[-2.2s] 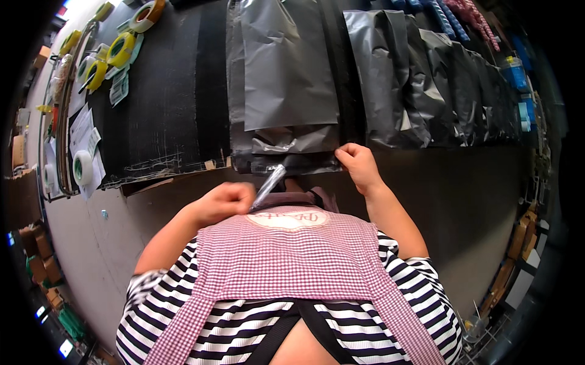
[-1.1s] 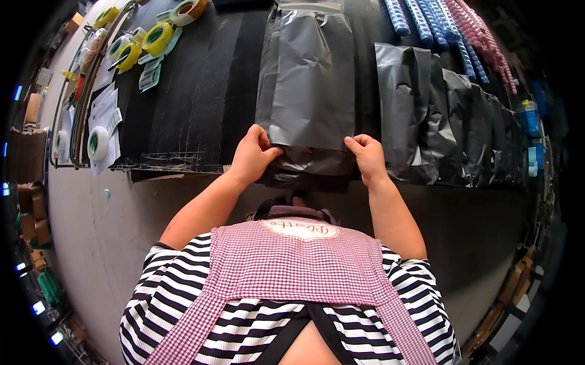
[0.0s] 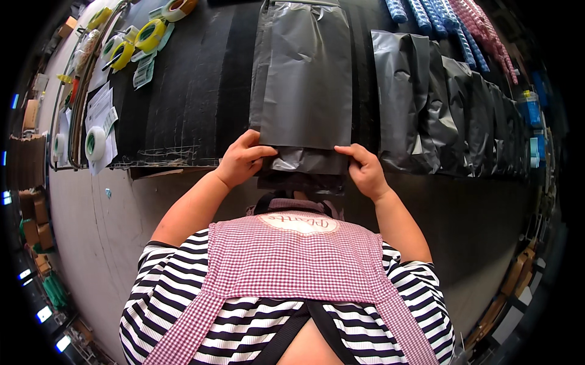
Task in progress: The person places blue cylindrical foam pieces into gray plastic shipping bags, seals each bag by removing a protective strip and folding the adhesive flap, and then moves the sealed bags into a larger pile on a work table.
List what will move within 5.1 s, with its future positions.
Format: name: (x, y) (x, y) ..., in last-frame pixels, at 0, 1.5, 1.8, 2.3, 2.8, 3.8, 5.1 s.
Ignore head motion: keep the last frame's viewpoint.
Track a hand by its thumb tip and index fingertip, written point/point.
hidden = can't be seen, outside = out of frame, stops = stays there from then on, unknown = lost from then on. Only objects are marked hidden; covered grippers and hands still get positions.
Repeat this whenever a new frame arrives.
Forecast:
gray plastic shipping bag: (307, 89) (313, 73) (308, 71) (380, 72) (394, 95) stops
gray plastic shipping bag: hidden hidden hidden (299, 83) (299, 83) (306, 80) (309, 76)
blue foam cylinder: (395, 10) (395, 10) (395, 10) (395, 10) outside (382, 46) (296, 186)
left hand: (258, 159)/(275, 152) (291, 139)/(296, 118) (260, 121)/(260, 111) (275, 153)/(284, 131) (285, 159)/(290, 141) (283, 152)/(287, 148) (292, 139)/(300, 140)
right hand: (348, 166)/(337, 155) (301, 120)/(312, 96) (275, 122)/(315, 77) (378, 136)/(393, 94) (400, 19)/(408, 11) (358, 122)/(368, 81) (298, 205)/(334, 167)

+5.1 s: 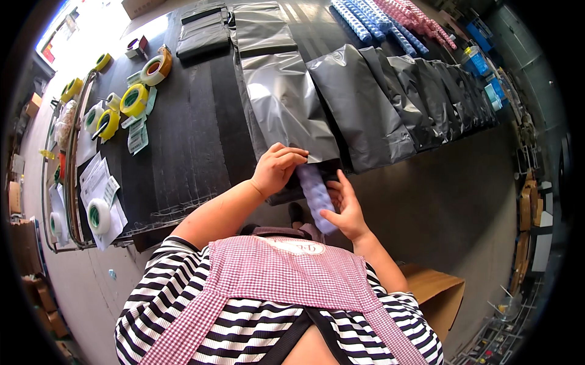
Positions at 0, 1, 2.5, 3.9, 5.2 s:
gray plastic shipping bag: (285, 111) (285, 115) (267, 97) (285, 121) (283, 126)
left hand: (296, 163)/(304, 161) (271, 179)/(262, 165) (247, 63)/(248, 60) (269, 161)/(263, 137) (204, 286)/(204, 285)
right hand: (319, 216)/(335, 175) (330, 173)/(334, 157) (266, 23)/(262, 22) (333, 158)/(335, 144) (332, 171)/(338, 167)

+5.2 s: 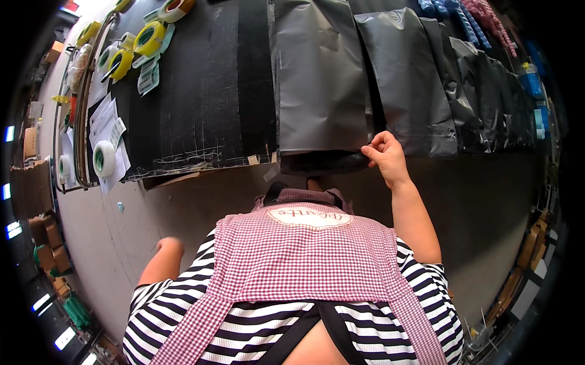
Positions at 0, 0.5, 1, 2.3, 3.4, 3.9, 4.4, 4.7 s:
gray plastic shipping bag: (322, 80) (325, 78) (329, 80) (321, 73) (347, 64) (370, 77) (378, 58) (378, 58)
stack of flat gray bags: (315, 168) (315, 168) (315, 168) (315, 168) (302, 54) (312, 45) (290, 41) (280, 10)
thin protective plastic strip: (271, 173) (275, 171) (251, 198) hidden hidden hidden hidden hidden
left hand: (204, 233)/(204, 231) (280, 184)/(269, 172) (240, 200)/(241, 195) (288, 128)/(276, 116) (291, 98)/(278, 94) (292, 79)/(277, 59) (260, 94)/(254, 63) (227, 12)/outside
right hand: (364, 147)/(373, 144) (374, 157)/(365, 137) (376, 153)/(368, 144) (352, 128)/(361, 135) (364, 91)/(352, 67) (371, 121)/(386, 84) (329, 60)/(338, 64) (329, 7)/(301, 17)

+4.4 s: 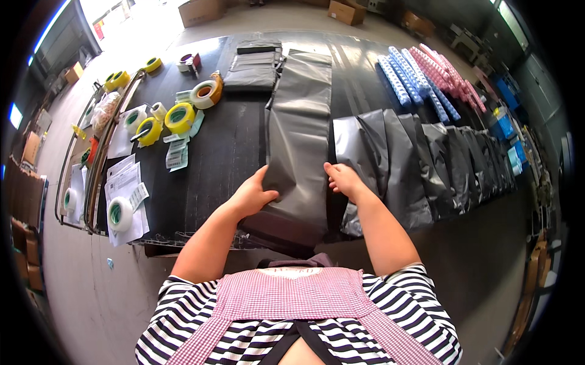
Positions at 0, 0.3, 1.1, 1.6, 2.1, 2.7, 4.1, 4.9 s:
gray plastic shipping bag: (402, 169) (402, 169) (402, 169) (402, 169) (443, 156) (467, 156) hidden hidden
gray plastic shipping bag: (361, 160) (361, 160) (361, 160) (353, 165) (402, 154) (438, 149) hidden hidden
blue foam cylinder: (394, 82) (394, 82) (394, 82) (394, 82) (394, 82) (394, 82) (367, 184) (334, 214)
stack of flat gray bags: (298, 151) (294, 120) (258, 77) (270, 130) (272, 136) (289, 122) (348, 186) (348, 186)
gray plastic shipping bag: hidden hidden hidden hidden hidden hidden (298, 162) (287, 139)
pile of filled gray bags: (439, 169) (439, 169) (439, 169) (431, 146) (462, 164) (475, 161) (458, 157) (458, 157)
left hand: (274, 193)/(268, 166) (269, 133)/(268, 112) (226, 138)/(217, 122) (240, 192)/(226, 174) (236, 196)/(233, 179) (251, 208)/(238, 178) (314, 210)/(312, 201) (305, 176)/(308, 172)
right hand: (326, 165)/(331, 166) (326, 117)/(303, 124) (284, 22)/(283, 24) (352, 163)/(359, 133) (400, 173)/(396, 154) (437, 164)/(436, 148) (390, 236)/(384, 199) (348, 258)/(352, 218)

